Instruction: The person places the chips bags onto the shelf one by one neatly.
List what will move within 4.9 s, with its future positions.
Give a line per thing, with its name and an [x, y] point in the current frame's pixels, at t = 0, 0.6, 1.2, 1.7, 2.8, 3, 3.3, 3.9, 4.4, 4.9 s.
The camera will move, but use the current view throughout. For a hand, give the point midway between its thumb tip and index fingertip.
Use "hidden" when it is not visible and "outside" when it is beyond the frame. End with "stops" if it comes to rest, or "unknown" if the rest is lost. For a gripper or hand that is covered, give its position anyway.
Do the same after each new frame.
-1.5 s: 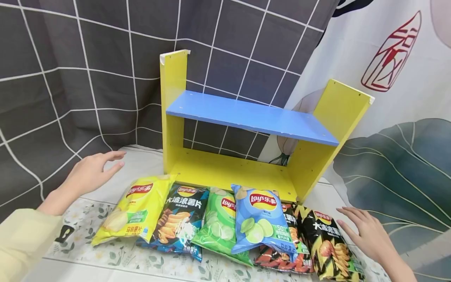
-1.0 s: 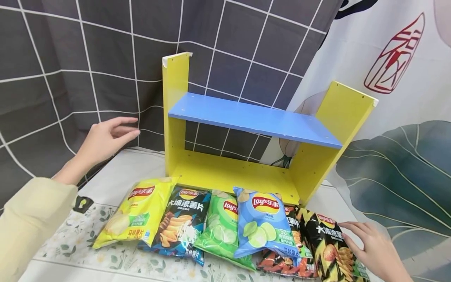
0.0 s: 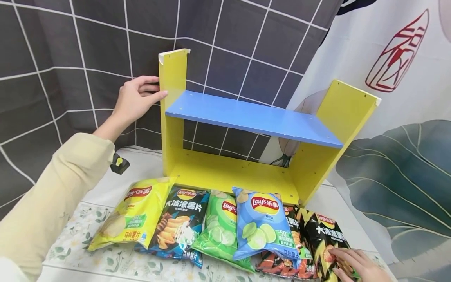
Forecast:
black and yellow chips bag: [327, 245] [327, 245] [327, 245] [328, 246] [331, 218] [329, 215] [327, 209] [311, 176] [300, 149] [281, 128]
right hand: [334, 265] [329, 276] [327, 275] [326, 270] [352, 234] [354, 234] [354, 231] [338, 191] [329, 157] [308, 128]

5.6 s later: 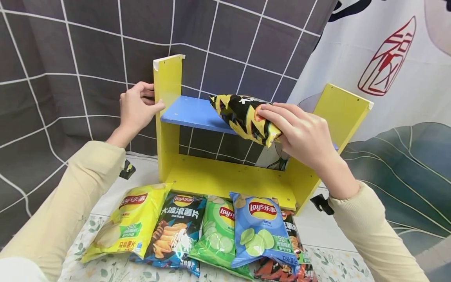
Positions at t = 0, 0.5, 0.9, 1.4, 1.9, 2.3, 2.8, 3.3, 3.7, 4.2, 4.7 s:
black and yellow chips bag: [247, 118] [233, 117] [231, 115] [226, 113] [220, 109] [217, 107] [217, 108] [205, 103] [201, 102] stops
right hand: [271, 116] [254, 114] [254, 112] [239, 126] [232, 124] [229, 119] [240, 119] [227, 116] [221, 116] [218, 118] [222, 124]

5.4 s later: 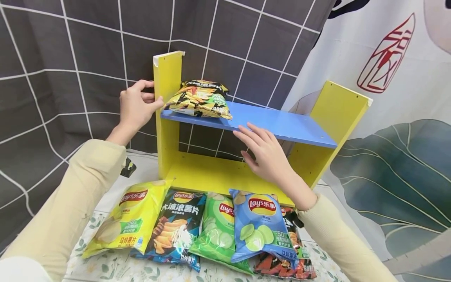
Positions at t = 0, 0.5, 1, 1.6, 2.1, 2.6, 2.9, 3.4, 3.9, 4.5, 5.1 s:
light blue lime chips bag: [261, 226] [261, 226] [261, 226] [261, 226] [261, 226] [260, 226] [259, 227] [259, 226] [259, 221] [262, 215] [275, 205]
right hand: [241, 142] [246, 172] [256, 196] [261, 227] [262, 239] [261, 249] [261, 249] [262, 246] [264, 231] [276, 225] [295, 220]

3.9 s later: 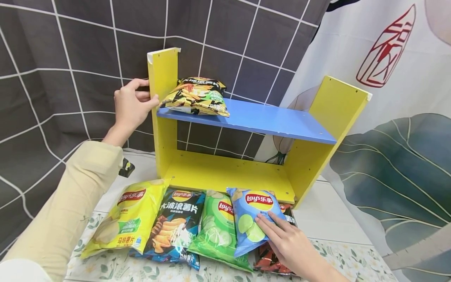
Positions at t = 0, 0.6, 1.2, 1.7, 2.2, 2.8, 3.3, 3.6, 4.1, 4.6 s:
light blue lime chips bag: [258, 219] [261, 214] [273, 203] [283, 194] [289, 163] [280, 130] [271, 121] [267, 117] [262, 114] [259, 112]
right hand: [262, 230] [274, 223] [294, 219] [313, 213] [320, 181] [303, 139] [289, 126] [280, 123] [269, 126] [265, 124]

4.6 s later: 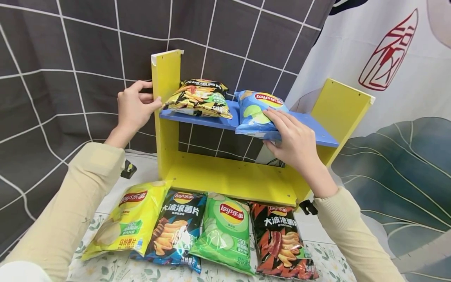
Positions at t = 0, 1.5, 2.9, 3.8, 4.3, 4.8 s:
light blue lime chips bag: [262, 114] [253, 106] stops
right hand: [268, 126] [263, 115] [271, 173] [265, 247] [269, 260] [274, 263]

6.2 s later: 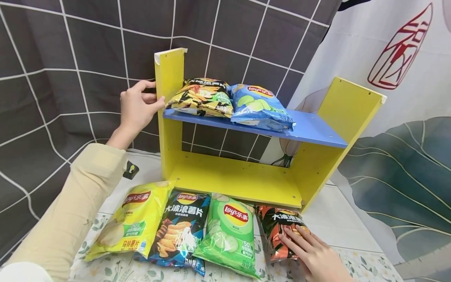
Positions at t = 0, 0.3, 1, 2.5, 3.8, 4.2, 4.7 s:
black and red chips bag: [285, 233] [286, 230] [298, 229] [345, 184] [332, 116] [318, 115] [314, 116]
right hand: [293, 250] [297, 243] [312, 241] [387, 214] [367, 117] [345, 111] [335, 114]

